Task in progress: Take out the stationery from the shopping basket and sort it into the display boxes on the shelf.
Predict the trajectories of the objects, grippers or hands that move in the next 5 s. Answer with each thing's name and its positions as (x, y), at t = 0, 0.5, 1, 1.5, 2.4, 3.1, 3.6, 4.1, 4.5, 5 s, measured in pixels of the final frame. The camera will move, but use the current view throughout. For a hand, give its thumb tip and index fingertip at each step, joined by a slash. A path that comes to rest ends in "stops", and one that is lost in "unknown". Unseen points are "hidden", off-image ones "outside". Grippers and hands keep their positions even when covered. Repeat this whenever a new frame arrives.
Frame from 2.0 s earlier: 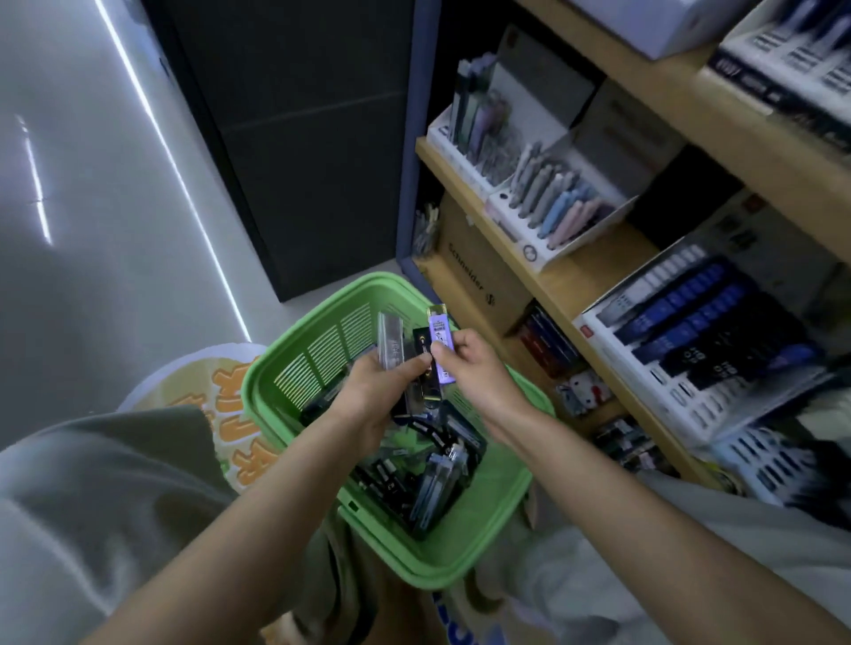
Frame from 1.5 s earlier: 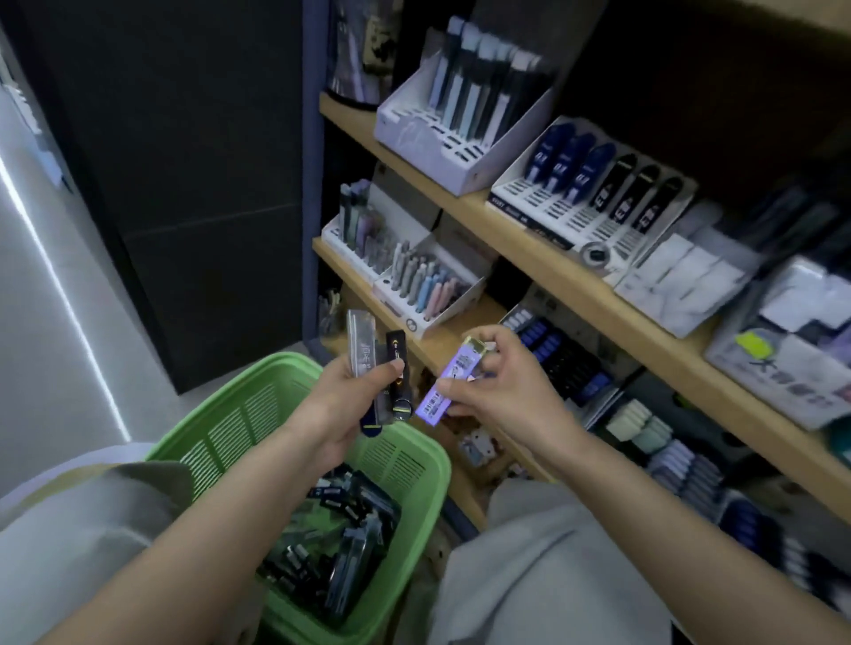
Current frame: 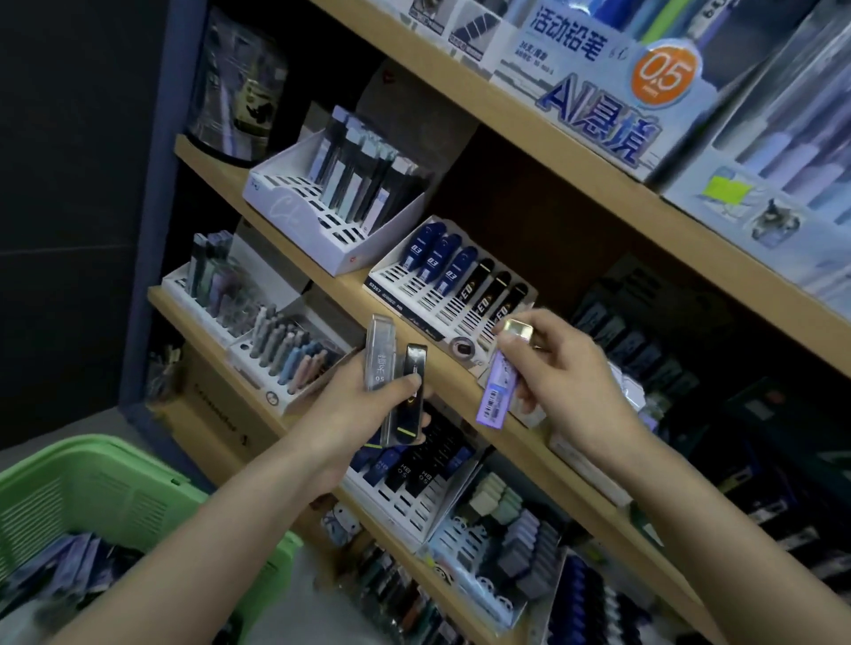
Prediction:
purple lead case with gold cap: (503, 375) (672, 422) (644, 425) stops
black lead case with yellow stripe: (412, 392) (495, 415) (522, 436) (506, 443) (534, 283) (528, 285) (528, 288) (521, 296) (515, 304) (515, 304)
clear lead case: hidden hidden hidden hidden (397, 388) (385, 383) (381, 388) (386, 389) (398, 392) (548, 319)
clear lead case: (380, 359) (465, 376) (490, 393) (457, 404) (369, 349) (361, 347) (358, 352) (357, 354) (363, 357) (362, 373)
left hand: (417, 375)/(420, 369) (504, 396)/(502, 393) (533, 418)/(532, 411) (510, 427)/(513, 405) (416, 373)/(402, 351) (402, 366)/(395, 347) (397, 373)/(391, 353) (399, 374)/(399, 358) (405, 377)/(411, 364) (398, 389)/(403, 371)
right hand: (498, 329)/(488, 330) (691, 400)/(691, 397) (654, 418)/(664, 388) (475, 455)/(496, 374) (527, 279)/(527, 257) (521, 283)/(521, 286) (516, 289)/(517, 279) (484, 286)/(484, 261) (390, 361)/(392, 360) (566, 299)/(575, 290)

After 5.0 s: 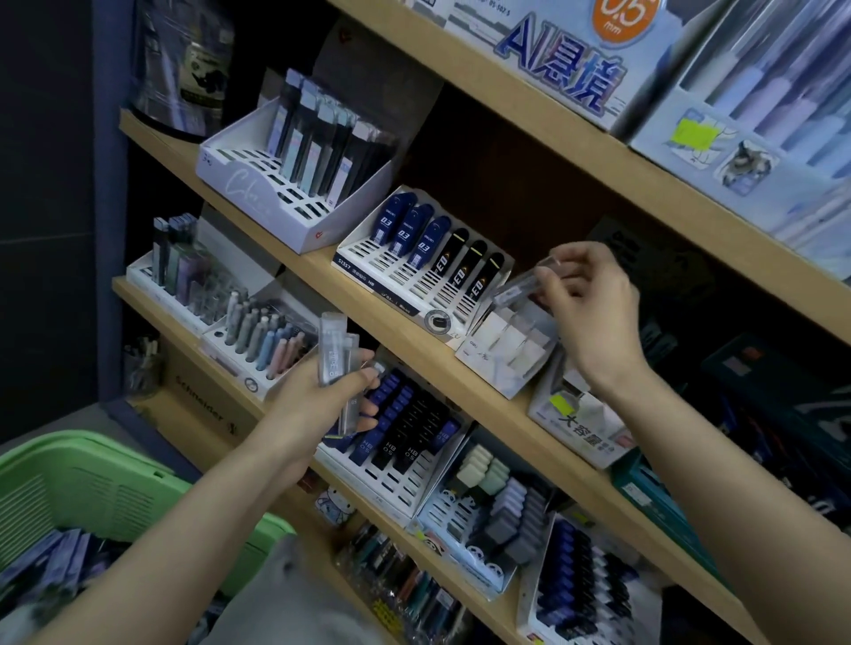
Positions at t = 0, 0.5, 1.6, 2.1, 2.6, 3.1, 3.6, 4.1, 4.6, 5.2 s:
clear lead case: (350, 383) (352, 387) (381, 397) (410, 374) (512, 288) (528, 286) (517, 293) hidden hidden hidden
clear lead case: hidden hidden hidden hidden hidden hidden (371, 369) (371, 368) (388, 378) (544, 269)
clear lead case: (332, 352) (337, 362) (367, 378) (356, 370) (352, 366) (355, 366) (357, 370) (353, 370) (365, 377) (346, 371)
blue lead case with yellow stripe: hidden hidden (357, 449) (358, 439) (354, 433) (356, 432) (357, 436) (355, 438) (358, 445) (355, 424)
left hand: (372, 366)/(376, 349) (375, 379)/(379, 359) (408, 405)/(417, 390) (405, 385)/(408, 376) (395, 377)/(396, 370) (397, 379)/(398, 369) (400, 384)/(398, 372) (392, 385)/(402, 366) (411, 394)/(412, 399) (390, 375)/(400, 383)
right hand: (539, 264)/(548, 255) (518, 291)/(518, 282) (375, 380)/(380, 356) (420, 345)/(415, 338) (537, 273)/(536, 263) (543, 268)/(548, 274) (522, 288)/(521, 270) (499, 275)/(500, 245) (380, 368)/(383, 359) (570, 253)/(572, 249)

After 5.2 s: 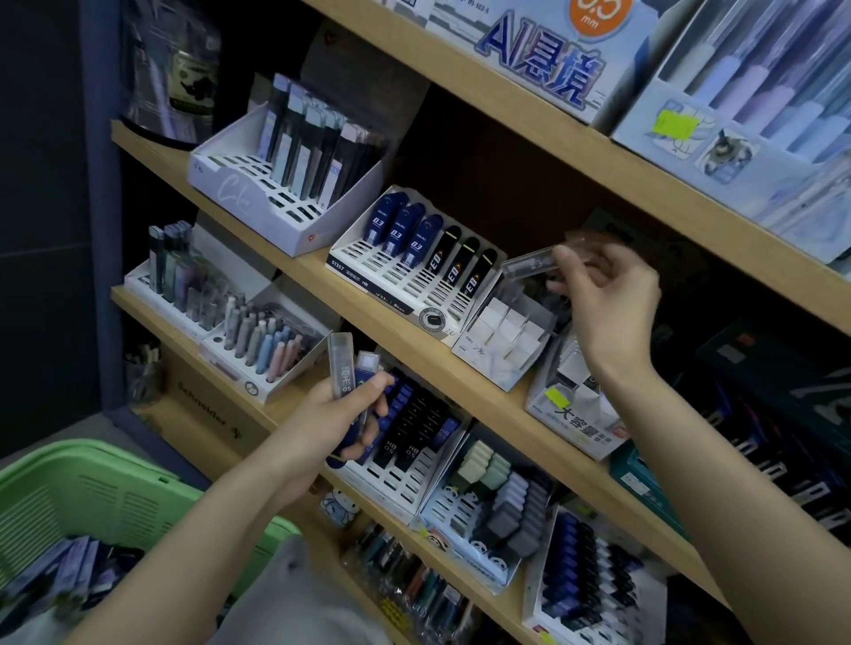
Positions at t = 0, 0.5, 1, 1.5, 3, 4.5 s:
clear lead case: (535, 263) (514, 290) hidden hidden hidden hidden
clear lead case: (342, 371) (349, 376) (357, 377) (380, 379) (508, 294) hidden
blue lead case with yellow stripe: (352, 423) (357, 426) (360, 428) (364, 431) (361, 397) (406, 244)
clear lead case: (366, 370) (372, 377) (379, 383) hidden hidden (296, 318)
left hand: (385, 374)/(396, 381) (393, 384)/(402, 385) (399, 390)/(408, 394) (408, 411)/(401, 418) (360, 387)/(370, 391) (298, 322)/(312, 334)
right hand: (560, 246)/(562, 243) (503, 293)/(517, 276) (453, 287)/(451, 277) (391, 335)/(389, 345) (511, 285)/(514, 278) (406, 231)/(409, 227)

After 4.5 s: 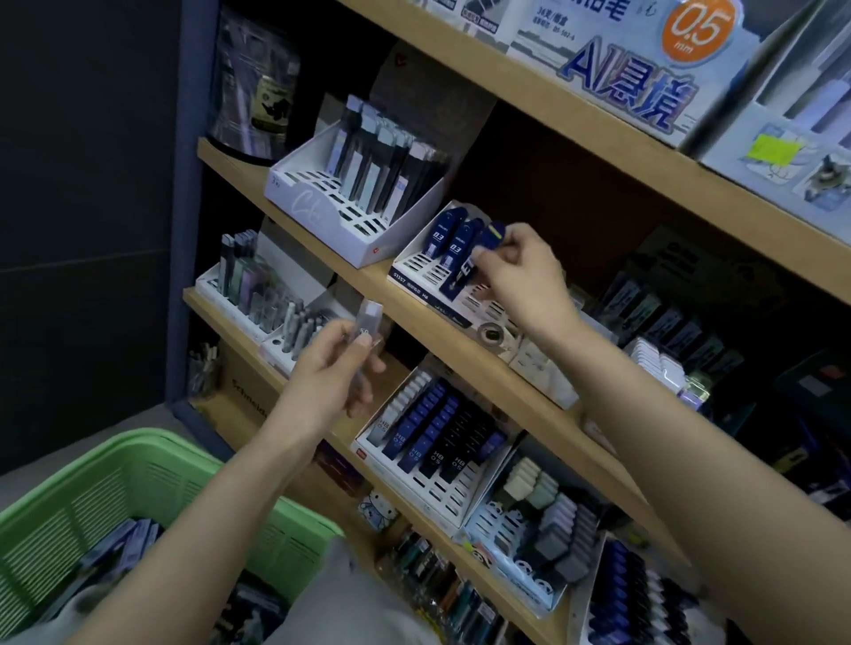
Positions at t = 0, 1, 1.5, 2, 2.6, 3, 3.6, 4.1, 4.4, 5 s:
blue lead case with yellow stripe: (472, 259) (441, 232) (434, 240) (441, 234) stops
clear lead case: (366, 328) (349, 313) (349, 315) (368, 341) (488, 402) (634, 324) (566, 314) (557, 320) hidden hidden
left hand: (367, 332)/(380, 344) (351, 317)/(364, 323) (352, 319)/(365, 323) (375, 344)/(377, 337) (488, 396)/(494, 360) (575, 346)/(581, 324) (553, 371)/(578, 341) (549, 373)/(579, 338) (522, 379)/(549, 348) (155, 580)/(149, 573)
right hand: (472, 247)/(475, 243) (443, 224)/(445, 199) (447, 215)/(447, 196) (387, 314)/(383, 302) (470, 410)/(473, 358) (645, 310)/(658, 293) (572, 291)/(563, 285) (558, 296)/(557, 296) (569, 305)/(558, 295) (271, 529)/(275, 509)

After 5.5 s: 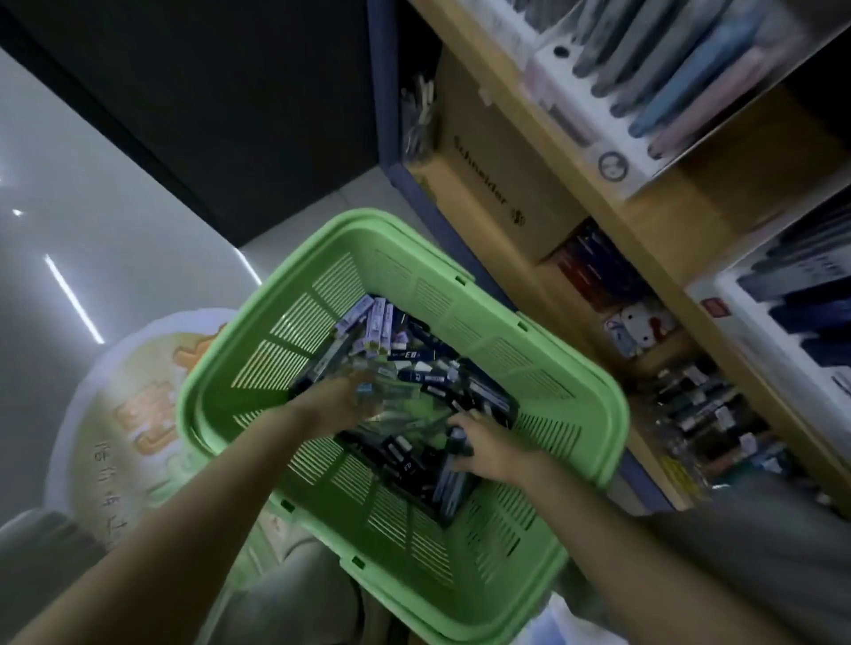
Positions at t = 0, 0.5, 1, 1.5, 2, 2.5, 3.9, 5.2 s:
bunch of long clear lead cases: (452, 479) (454, 465) (414, 397) (368, 361) (349, 370) (339, 379) (557, 567) hidden
left hand: (382, 405)/(383, 376) (364, 401)/(364, 384) (410, 365)/(412, 359) (387, 368)/(389, 355) (375, 372)/(373, 346) (369, 383)/(357, 379) (670, 484)/(615, 461) unknown
right hand: (447, 460)/(446, 418) (452, 463)/(450, 439) (420, 384)/(423, 377) (407, 372)/(408, 368) (385, 464)/(391, 439) (387, 440)/(389, 424) (808, 387)/outside unknown

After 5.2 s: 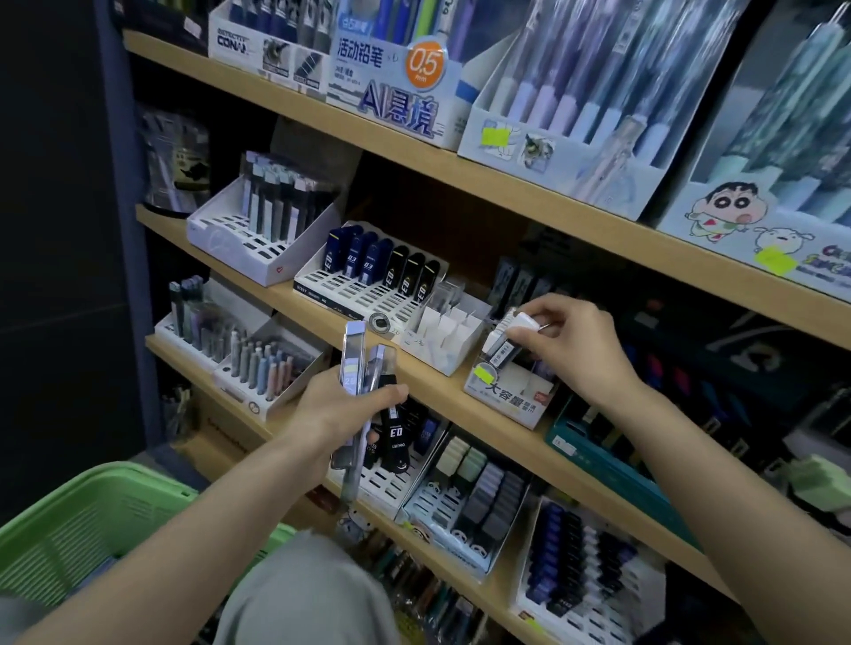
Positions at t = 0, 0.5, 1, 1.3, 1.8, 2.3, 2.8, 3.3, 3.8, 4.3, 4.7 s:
grey lead case with white cap: (509, 342) (540, 334) (530, 343) (527, 348) hidden hidden hidden hidden hidden hidden hidden
grey lead case with white cap: hidden hidden hidden hidden hidden (442, 357) (456, 371) (492, 350) (493, 355) (489, 362) hidden
black lead case with white lettering: (395, 428) (408, 429) (419, 431) (421, 433) (416, 432) (449, 421) (452, 432) (435, 428) (430, 433) (426, 400) (415, 297)
bunch of long clear lead cases: (355, 406) (367, 402) (381, 405) (382, 407) (377, 407) (406, 397) (412, 403) (396, 404) (392, 410) (375, 393) (324, 380)
left hand: (410, 384)/(392, 389) (423, 383)/(407, 386) (436, 383)/(420, 381) (437, 385)/(419, 382) (434, 387)/(418, 386) (465, 374)/(454, 372) (477, 393)/(462, 393) (453, 385)/(444, 385) (450, 392)/(436, 395) (424, 354)/(418, 361) (380, 355)/(360, 366)
right hand: (503, 330)/(509, 316) (542, 315)/(547, 307) (535, 333)/(534, 318) (531, 326)/(532, 317) (482, 350)/(493, 316) (449, 353)/(450, 343) (458, 353)/(453, 355) (490, 332)/(492, 314) (497, 343)/(493, 318) (419, 399)/(425, 385) (432, 292)/(428, 285)

